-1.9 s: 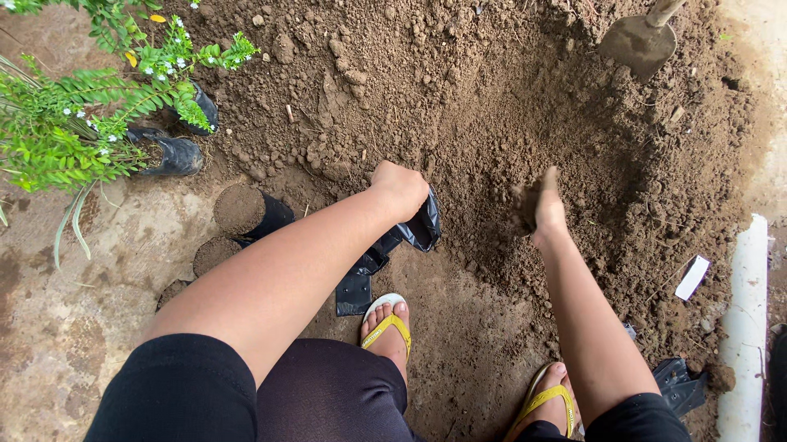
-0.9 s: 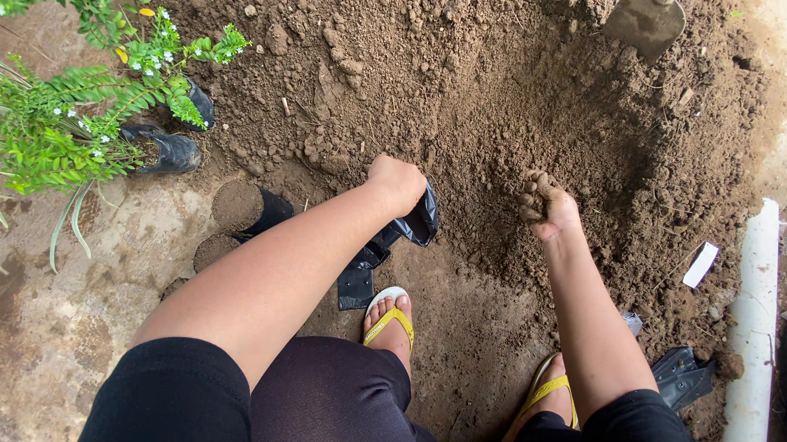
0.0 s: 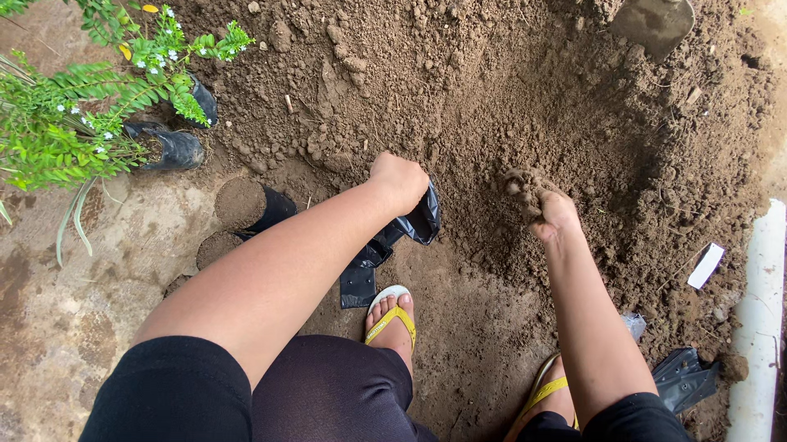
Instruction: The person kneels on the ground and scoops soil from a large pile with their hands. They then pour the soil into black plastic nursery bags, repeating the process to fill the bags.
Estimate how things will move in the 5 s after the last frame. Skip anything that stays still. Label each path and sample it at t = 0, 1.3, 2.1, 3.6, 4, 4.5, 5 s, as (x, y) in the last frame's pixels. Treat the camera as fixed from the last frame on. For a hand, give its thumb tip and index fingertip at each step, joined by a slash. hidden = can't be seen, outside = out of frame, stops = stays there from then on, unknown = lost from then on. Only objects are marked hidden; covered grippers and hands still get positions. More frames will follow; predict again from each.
right hand: (541, 197)/(540, 188) (501, 221)/(517, 186) (489, 215)/(534, 165) (543, 156)/(536, 170) (543, 156)/(537, 166) (475, 182)/(478, 157) (524, 179)/(524, 180)

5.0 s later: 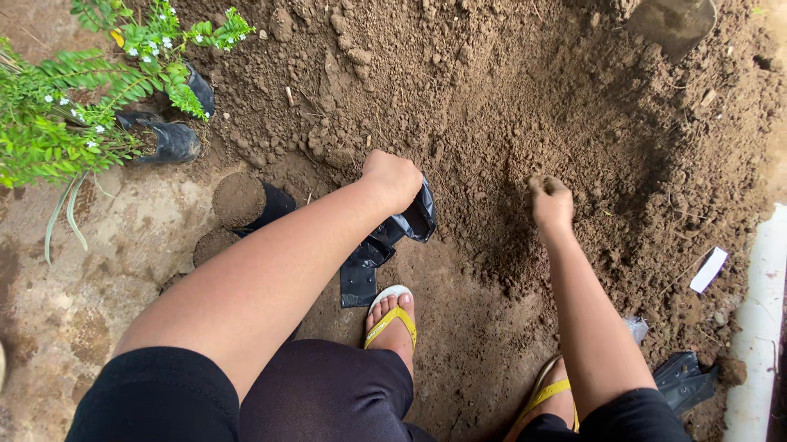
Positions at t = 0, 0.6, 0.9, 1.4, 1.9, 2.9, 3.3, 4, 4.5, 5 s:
right hand: (530, 182)/(531, 182) (543, 197)/(547, 190) (565, 172)/(545, 191) (563, 171)/(544, 181) (561, 196)/(560, 186) (535, 214)/(553, 206) (564, 178)/(575, 175) (594, 169)/(569, 176) (563, 186)/(570, 187) (587, 170)/(555, 175)

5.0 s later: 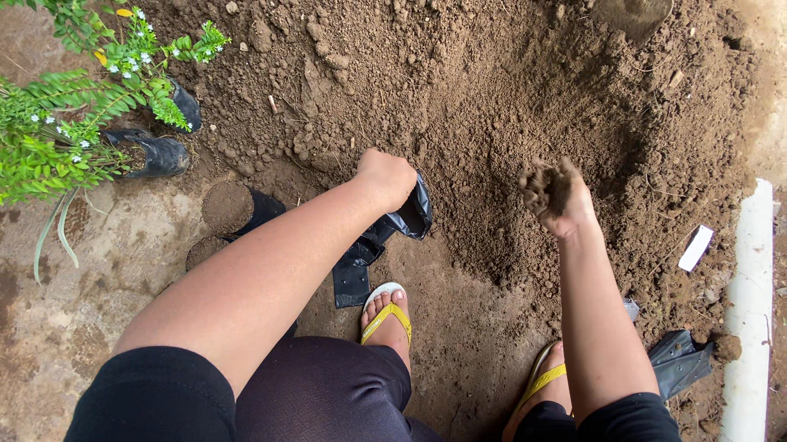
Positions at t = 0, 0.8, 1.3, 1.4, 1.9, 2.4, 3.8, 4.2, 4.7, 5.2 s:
black plastic nursery bag: (413, 210) (450, 193) (477, 180) (478, 173) (439, 182) (461, 232) (477, 219) (475, 220) (485, 223) (475, 217)
left hand: (395, 185)/(394, 195) (428, 179)/(419, 193) (447, 179)/(453, 174) (437, 156)/(434, 162) (415, 179)/(413, 180) (438, 231)/(448, 218) (446, 225)/(459, 201) (446, 236)/(458, 200) (471, 231)/(476, 201) (469, 231)/(466, 217)
right hand: (563, 156)/(534, 162) (544, 172)/(555, 137) (517, 196)/(514, 172) (512, 197)/(505, 177) (493, 252)/(464, 260) (548, 196)/(526, 210) (528, 246)/(487, 269) (548, 194)/(527, 214) (543, 165)/(522, 158) (502, 169)/(492, 180)

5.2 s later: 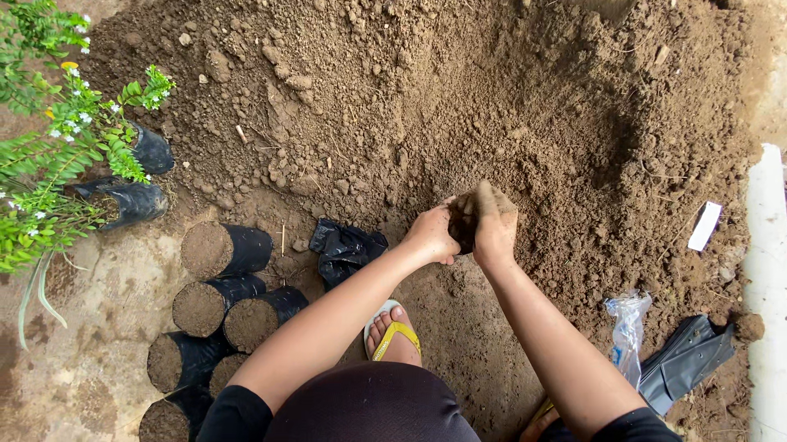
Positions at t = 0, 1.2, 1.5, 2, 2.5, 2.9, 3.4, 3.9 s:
black plastic nursery bag: (462, 230) (437, 194) (442, 201) (460, 217) (462, 224) (452, 234) (454, 232) (463, 224)
left hand: (458, 246)/(454, 229) (409, 211)/(414, 192) (414, 218)/(417, 192) (440, 235)/(445, 196) (450, 242)/(447, 223) (448, 260)/(442, 221) (425, 251)/(441, 228) (433, 247)/(449, 214)
right hand: (482, 179)/(474, 191) (453, 241)/(416, 259) (490, 176)/(454, 177) (524, 165)/(495, 158) (481, 177)/(476, 178) (466, 196)/(466, 199) (477, 236)/(479, 206) (505, 221)/(491, 227)

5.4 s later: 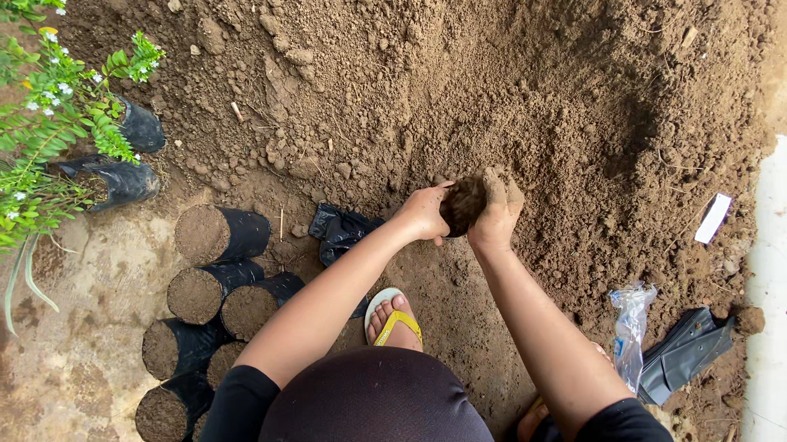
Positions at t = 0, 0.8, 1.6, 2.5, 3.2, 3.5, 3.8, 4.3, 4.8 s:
left hand: (446, 226)/(445, 197) (443, 239)/(446, 197) (438, 206)/(451, 196) (427, 206)/(453, 190) (431, 216)/(452, 197) (432, 222)/(445, 200) (431, 230)/(435, 194) (431, 234)/(432, 198) (429, 244)/(429, 201)
right hand: (473, 177)/(479, 174) (563, 193)/(534, 204) (506, 167)/(505, 162) (471, 188)/(466, 187) (476, 233)/(491, 208) (477, 211)/(474, 190) (478, 208)/(482, 191) (480, 213)/(482, 195) (475, 219)/(471, 201)

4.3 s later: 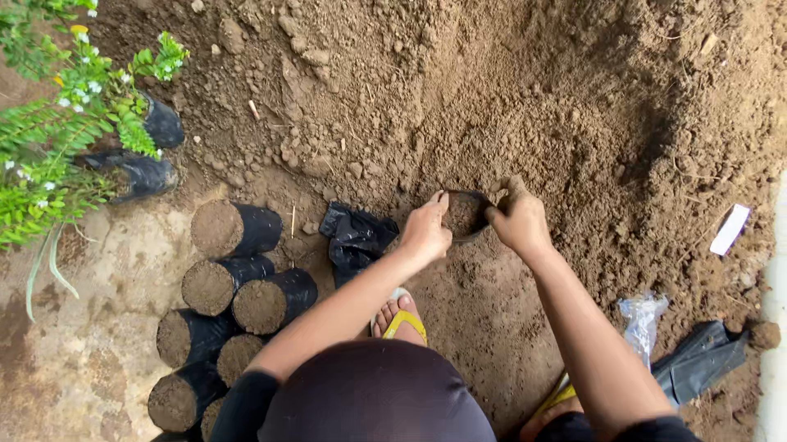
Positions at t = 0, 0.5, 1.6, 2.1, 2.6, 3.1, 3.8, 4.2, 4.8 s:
left hand: (440, 234)/(442, 199) (438, 244)/(440, 201) (443, 223)/(457, 193) (445, 214)/(462, 197) (444, 213)/(452, 206) (458, 244)/(441, 229) (460, 241)/(458, 241) (483, 246)/(490, 240) (442, 219)/(455, 210)
right hand: (490, 215)/(493, 197) (485, 221)/(481, 203) (553, 165)/(525, 180) (545, 171)/(524, 176) (496, 167)/(492, 171) (548, 168)/(530, 166) (543, 178)/(533, 178) (542, 172)/(532, 174) (491, 159)/(484, 162)

